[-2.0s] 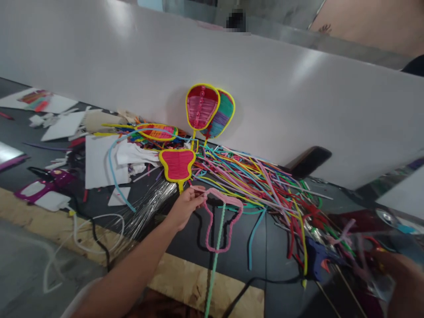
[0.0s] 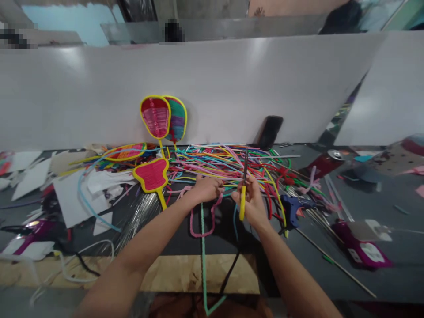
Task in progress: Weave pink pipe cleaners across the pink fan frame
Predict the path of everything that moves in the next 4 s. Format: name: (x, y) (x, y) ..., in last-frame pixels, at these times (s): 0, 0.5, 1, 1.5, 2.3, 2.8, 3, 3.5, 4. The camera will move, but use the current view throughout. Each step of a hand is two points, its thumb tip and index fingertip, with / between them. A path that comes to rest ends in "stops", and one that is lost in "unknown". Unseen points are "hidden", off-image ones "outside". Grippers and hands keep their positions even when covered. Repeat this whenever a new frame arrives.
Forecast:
pink fan frame with green stem: (203, 212) (198, 216) (203, 213) (200, 216) (216, 222) (217, 214) (221, 217) (225, 222) (224, 226)
scissors with yellow and red handles: (243, 190) (236, 199) (241, 200) (226, 216) (230, 204) (248, 196) (249, 197) (255, 195) (251, 198)
left hand: (222, 189)/(223, 191) (217, 192)/(214, 195) (212, 183)/(206, 189) (203, 177)/(200, 185) (223, 186)/(218, 190) (224, 183)/(222, 190) (228, 188)/(228, 188) (236, 190)/(232, 195) (239, 193)/(233, 199)
right hand: (231, 193)/(243, 177) (224, 202)/(226, 190) (230, 197)/(234, 186) (218, 210)/(220, 198) (226, 205)/(227, 191) (235, 197)/(237, 189) (235, 194)/(238, 188) (238, 194)/(242, 186) (237, 198)/(238, 189)

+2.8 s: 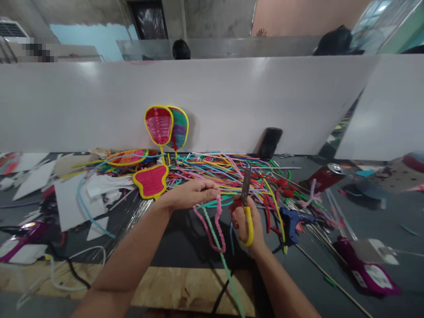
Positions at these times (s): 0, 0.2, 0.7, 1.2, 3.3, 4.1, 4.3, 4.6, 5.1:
pink fan frame with green stem: (212, 225) (215, 229) (220, 235) (219, 238) (191, 222) (184, 239) (185, 241) (184, 237) (187, 245)
scissors with yellow and red handles: (244, 208) (246, 209) (252, 207) (248, 210) (255, 203) (222, 208) (225, 210) (236, 210) (224, 215)
left hand: (220, 193)/(218, 201) (224, 198)/(225, 199) (233, 201)/(229, 206) (235, 204)/(230, 211) (185, 198)/(190, 195) (195, 209)/(196, 201) (196, 210)/(198, 201) (193, 206)/(196, 198) (201, 213)/(201, 203)
right hand: (232, 208)/(234, 200) (232, 205)/(235, 199) (234, 205)/(239, 197) (233, 210)/(235, 200) (240, 202)/(246, 190) (227, 215)/(222, 198) (228, 215)/(225, 200) (234, 214)/(232, 196) (226, 220)/(225, 200)

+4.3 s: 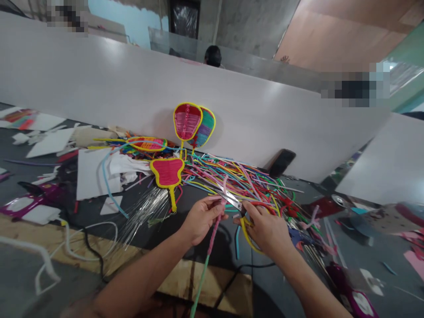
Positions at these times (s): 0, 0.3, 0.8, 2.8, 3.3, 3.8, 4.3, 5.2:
pink fan frame with green stem: (214, 231) (211, 228) (213, 235) (210, 217) (220, 222) (219, 224) (213, 223) (206, 219)
scissors with yellow and red handles: (242, 212) (255, 214) (245, 216) hidden (318, 238) stops
left hand: (225, 206)/(224, 199) (221, 202)/(221, 195) (228, 210)/(225, 201) (206, 191)/(203, 197) (207, 193)/(207, 195) (209, 192)/(206, 195) (207, 191)/(205, 190) (196, 189)/(195, 190)
right hand: (243, 217)/(242, 204) (251, 218)/(251, 201) (244, 221)/(246, 203) (289, 207)/(289, 205) (240, 204)/(236, 209) (237, 206)/(233, 210) (248, 204)/(233, 202) (236, 208)/(229, 208)

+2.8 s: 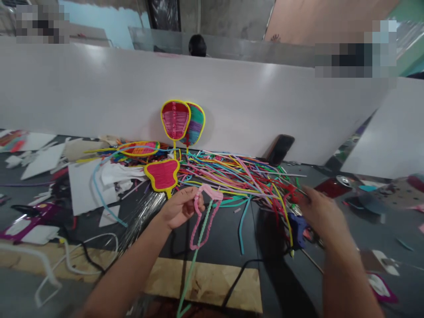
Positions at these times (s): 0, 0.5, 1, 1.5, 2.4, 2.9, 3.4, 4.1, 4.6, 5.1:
pink fan frame with green stem: (205, 219) (218, 222) (217, 224) (212, 223) (204, 219) (210, 219) (226, 213) (220, 206) (230, 201) (229, 196)
left hand: (198, 192)/(196, 199) (201, 194)/(202, 196) (202, 192)/(201, 196) (202, 191)/(201, 190) (191, 190)/(191, 190) (197, 191)/(194, 192) (216, 213)/(220, 207) (224, 226)/(224, 216) (227, 225)/(221, 222) (227, 218)/(222, 221)
right hand: (290, 196)/(290, 193) (238, 200)/(235, 205) (235, 202)/(231, 207) (246, 199)/(230, 198) (234, 205)/(227, 205) (235, 203)/(233, 199) (247, 198)/(247, 193) (233, 206)/(232, 205) (243, 200)/(243, 199) (242, 201)/(242, 200)

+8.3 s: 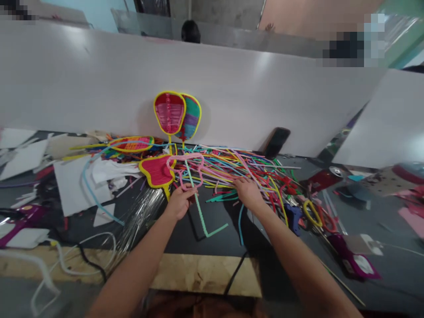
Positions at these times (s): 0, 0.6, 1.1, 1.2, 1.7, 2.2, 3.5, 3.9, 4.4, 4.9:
pink fan frame with green stem: (190, 175) (189, 174) (195, 174) (195, 175) (194, 173) (201, 195) (205, 222) stops
pale lilac-pink pipe cleaner: hidden hidden hidden (236, 176) (244, 172) (246, 190) (239, 200) (232, 208) (227, 207) (224, 211)
left hand: (199, 189)/(194, 187) (197, 188)/(193, 187) (200, 193)/(196, 191) (200, 193)/(195, 191) (199, 192)/(195, 191) (209, 217)/(202, 216) (190, 237)/(186, 241) (192, 212)/(194, 201) (195, 206)/(197, 202) (194, 201)/(197, 202)
right hand: (238, 186)/(233, 184) (219, 243)/(209, 241) (239, 183)/(233, 181) (238, 181)/(234, 180) (249, 174)/(245, 173) (251, 195)/(245, 194) (245, 201)/(239, 202) (237, 209)/(234, 210) (224, 208)/(222, 209) (222, 210)/(219, 211)

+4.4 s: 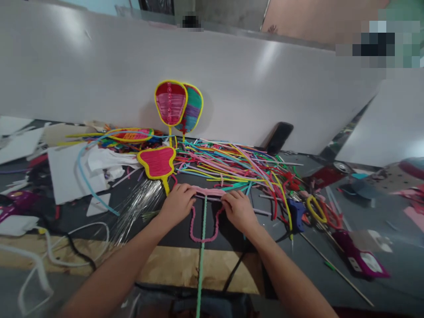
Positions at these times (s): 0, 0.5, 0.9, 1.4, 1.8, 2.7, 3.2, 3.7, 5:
pale lilac-pink pipe cleaner: hidden (228, 143) (228, 143) (228, 143) (228, 143) (228, 143) (228, 143) (232, 138) (252, 150)
left hand: (193, 198)/(196, 195) (192, 194)/(196, 195) (191, 194)/(195, 195) (191, 194)/(194, 196) (190, 193)/(195, 194) (190, 195)/(194, 195) (187, 193)/(193, 192) (189, 196)/(196, 194) (196, 198)/(201, 196)
right hand: (224, 201)/(221, 202) (221, 203)/(218, 205) (221, 203)/(218, 205) (221, 203)/(219, 205) (220, 204)/(219, 205) (236, 191)/(229, 188) (251, 148)/(253, 148) (255, 141)/(255, 141) (275, 172)/(276, 176)

